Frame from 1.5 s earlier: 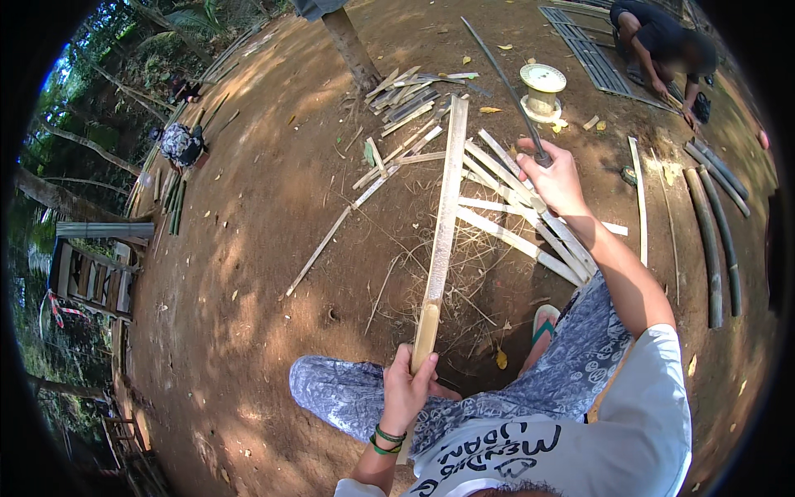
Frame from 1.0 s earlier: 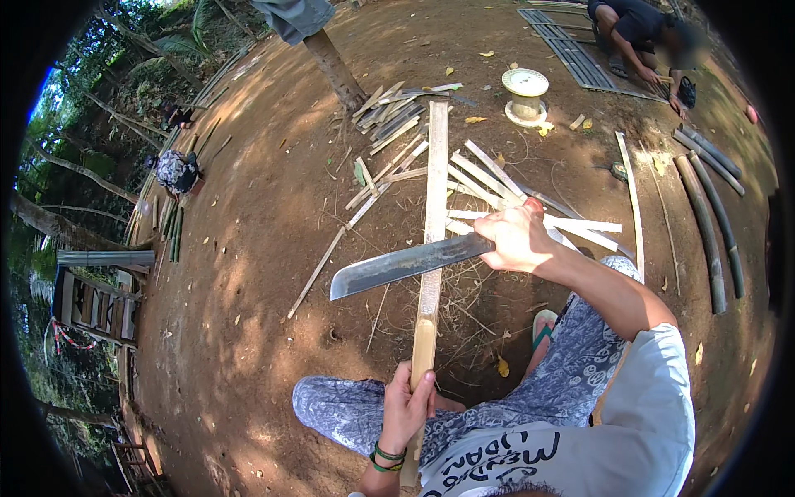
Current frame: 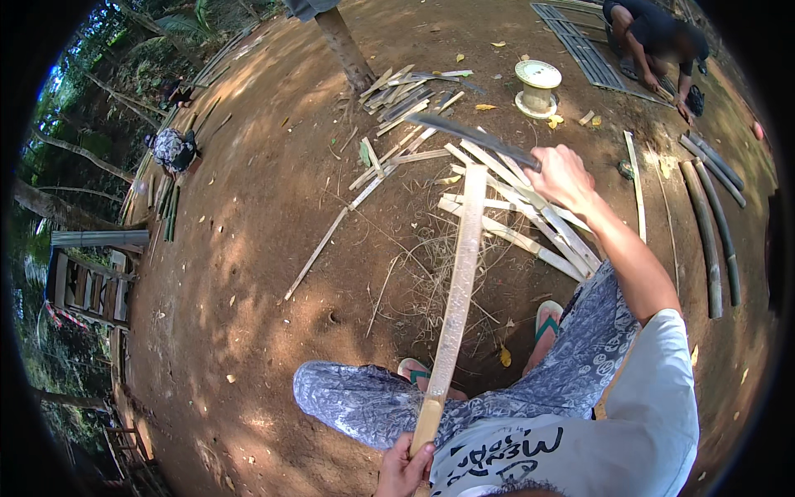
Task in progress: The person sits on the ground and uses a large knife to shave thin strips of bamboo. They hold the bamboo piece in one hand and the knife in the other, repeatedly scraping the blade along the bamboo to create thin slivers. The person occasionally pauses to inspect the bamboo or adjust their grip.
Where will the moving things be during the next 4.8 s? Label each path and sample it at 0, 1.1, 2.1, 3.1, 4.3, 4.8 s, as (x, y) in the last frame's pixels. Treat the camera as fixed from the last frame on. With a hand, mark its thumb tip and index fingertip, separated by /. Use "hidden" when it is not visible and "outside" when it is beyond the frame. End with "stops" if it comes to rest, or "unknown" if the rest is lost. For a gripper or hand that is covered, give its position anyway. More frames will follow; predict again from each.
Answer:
flat split bamboo strip: (448, 348) (435, 317) (454, 337) (440, 335) (424, 323) (425, 325)
large machete knife: (487, 142) (447, 215) (507, 118) (467, 181) (442, 258) (446, 240)
left hand: (428, 449)/(427, 448) (435, 399)/(433, 401) (428, 427)/(429, 431) (431, 425)/(430, 429) (431, 409)/(438, 406) (433, 406)/(440, 403)
right hand: (536, 176)/(543, 171) (505, 229)/(509, 219) (538, 153)/(544, 151) (521, 189)/(528, 181) (495, 256)/(501, 242) (502, 245)/(509, 233)

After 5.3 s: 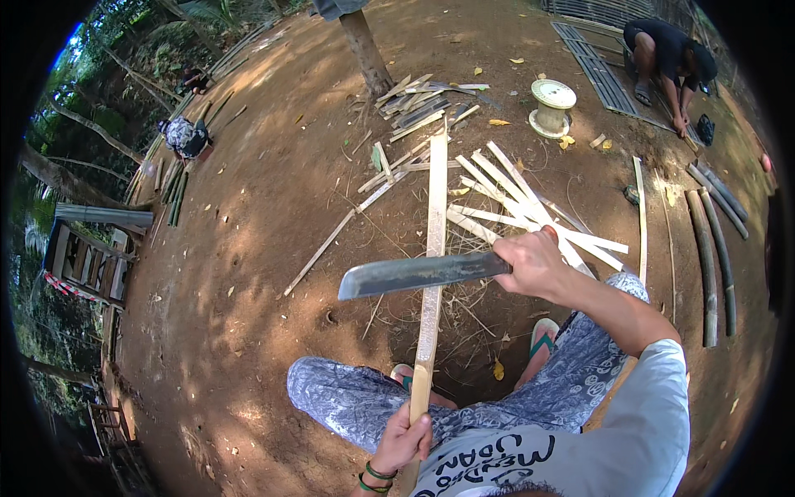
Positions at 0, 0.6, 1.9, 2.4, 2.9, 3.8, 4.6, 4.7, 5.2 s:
flat split bamboo strip: (427, 332) (442, 342) (459, 343) (447, 351) (438, 330) (450, 294) (436, 287) stops
large machete knife: (445, 270) (474, 189) (541, 118) (581, 112) (461, 199) (446, 213) (441, 278) (450, 228) (435, 268)
left hand: (425, 414)/(432, 409) (427, 429)/(434, 425) (432, 431)/(431, 434) (427, 434)/(429, 435) (410, 406)/(420, 423) (450, 368)/(451, 359) (439, 340)/(440, 312) (430, 355)/(435, 326) (431, 342)/(431, 306)
right hand: (500, 271)/(507, 262) (524, 211)/(530, 208) (520, 184)/(521, 181) (557, 150)/(562, 162) (492, 238)/(508, 238) (480, 260)/(485, 257) (471, 290)/(501, 266) (486, 245)/(514, 235) (474, 286)/(504, 267)

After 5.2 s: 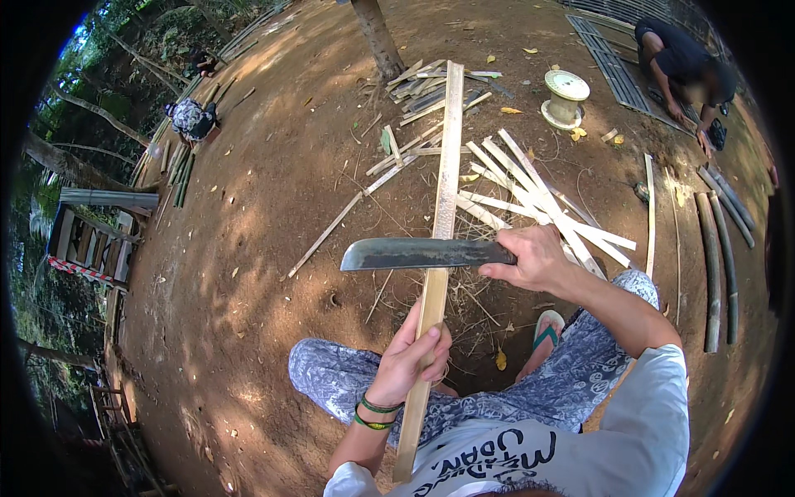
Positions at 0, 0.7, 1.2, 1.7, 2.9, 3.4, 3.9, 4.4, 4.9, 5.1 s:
flat split bamboo strip: (439, 267) (450, 248) (454, 263) (455, 246) (454, 287) (448, 261) (452, 244) (456, 262) (458, 270) (457, 281)
large machete knife: (442, 252) (441, 266) (446, 239) (440, 261) (490, 148) (517, 121) (446, 266) (466, 210) (453, 254) (471, 193)
left hand: (435, 328)/(436, 291) (453, 327)/(435, 285) (455, 338)/(439, 294) (454, 342)/(437, 297) (442, 381)/(438, 339) (435, 331)/(435, 296) (447, 318)/(436, 280) (445, 344)/(438, 304) (440, 355)/(435, 316) (437, 363)/(435, 324)
right hand: (481, 273)/(512, 255) (475, 283)/(506, 259) (483, 267)/(514, 249) (478, 279)/(511, 254) (520, 180)/(539, 185) (546, 160)/(558, 175) (483, 276)/(514, 255) (500, 235)/(530, 221) (493, 269)/(524, 246) (507, 222)/(528, 212)

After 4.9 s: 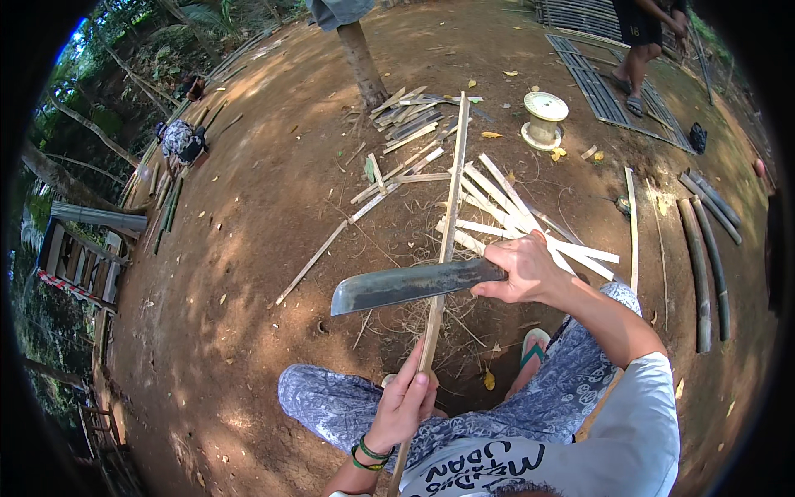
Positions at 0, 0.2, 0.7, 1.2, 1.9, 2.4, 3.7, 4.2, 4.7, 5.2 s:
flat split bamboo strip: (440, 293) (439, 304) (444, 307) (449, 326) (427, 286) (435, 269) (429, 284) (430, 280) (429, 290) (434, 308)
large machete knife: (435, 278) (450, 218) (466, 189) (481, 162) (462, 197) (419, 308) (429, 263) (425, 309) (428, 255) (459, 181)
left hand: (425, 375)/(420, 338) (423, 383)/(420, 346) (424, 393)/(423, 357) (422, 409)/(425, 375) (420, 363)/(422, 345) (440, 338)/(430, 325) (431, 361)/(423, 341) (432, 363)/(419, 338) (431, 369)/(421, 348) (430, 392)/(421, 368)
right hand: (474, 290)/(504, 267) (486, 244)/(506, 233) (501, 216)/(522, 213) (512, 190)/(534, 193) (499, 226)/(519, 222) (457, 317)/(486, 287) (465, 280)/(493, 262) (460, 315)/(490, 285) (466, 279)/(497, 258) (487, 226)/(514, 220)

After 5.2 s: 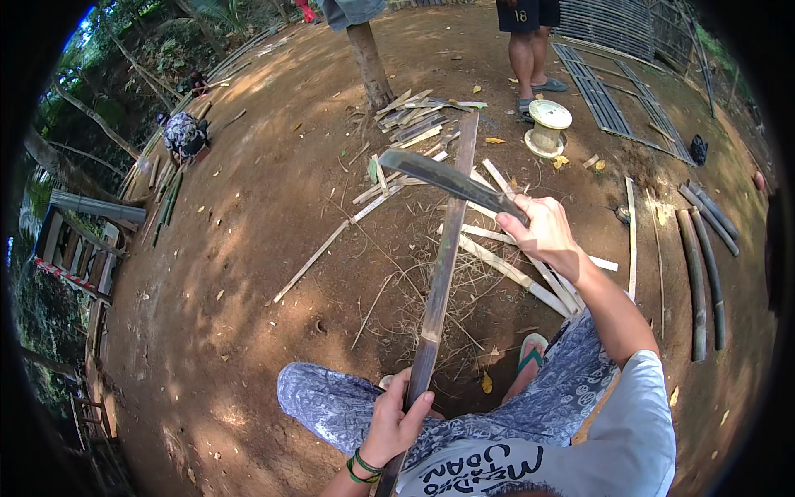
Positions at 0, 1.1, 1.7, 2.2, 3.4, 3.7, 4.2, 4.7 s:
flat split bamboo strip: (436, 311) (432, 314) (433, 321) (435, 324) (458, 330) (448, 337) (408, 271) (298, 307)
large machete knife: (465, 186) (451, 228) (467, 197) (464, 230) (559, 132) (550, 141) (518, 156) (441, 238)
left hand: (431, 394)/(422, 370) (424, 399)/(415, 376) (424, 412)/(414, 388) (422, 415)/(412, 392) (434, 409)/(419, 394) (439, 402)/(426, 379) (410, 324)/(427, 308) (344, 260)/(341, 252)
right hand: (491, 231)/(517, 227) (490, 254)/(513, 243) (500, 226)/(525, 225) (502, 247)/(521, 228) (527, 189)/(530, 193) (523, 191)/(516, 187) (503, 222)/(495, 220) (454, 286)/(451, 288)

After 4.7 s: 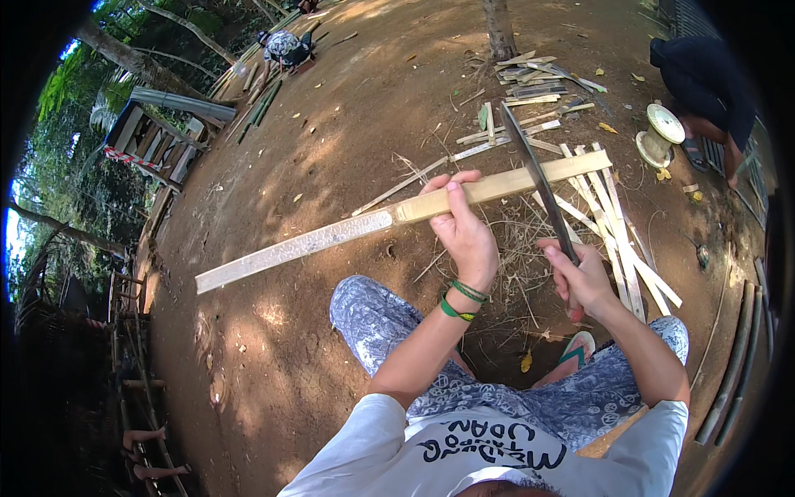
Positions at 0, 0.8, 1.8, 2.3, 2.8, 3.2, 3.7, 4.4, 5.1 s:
flat split bamboo strip: (390, 217) (501, 249) (544, 204) (542, 207) (536, 226) (507, 255) (478, 285) (468, 296) (456, 293)
large machete knife: (548, 199) (650, 187) (535, 216) (544, 226) (571, 169) (528, 229) (487, 290) (482, 292) (462, 294)
left hand: (451, 185)/(450, 176) (478, 211)/(463, 184) (526, 254)/(532, 266) (526, 264)/(533, 253) (516, 276)/(532, 257) (495, 283)/(507, 272) (394, 294)/(453, 295) (359, 317)/(425, 334) (353, 306)/(409, 325)
right hand: (547, 250)/(540, 252) (627, 187)/(620, 201) (577, 250)/(586, 249) (594, 249)/(598, 239) (591, 221)/(592, 221) (557, 267)/(561, 266) (504, 328)/(513, 330) (490, 334)/(496, 339) (489, 329)/(495, 331)

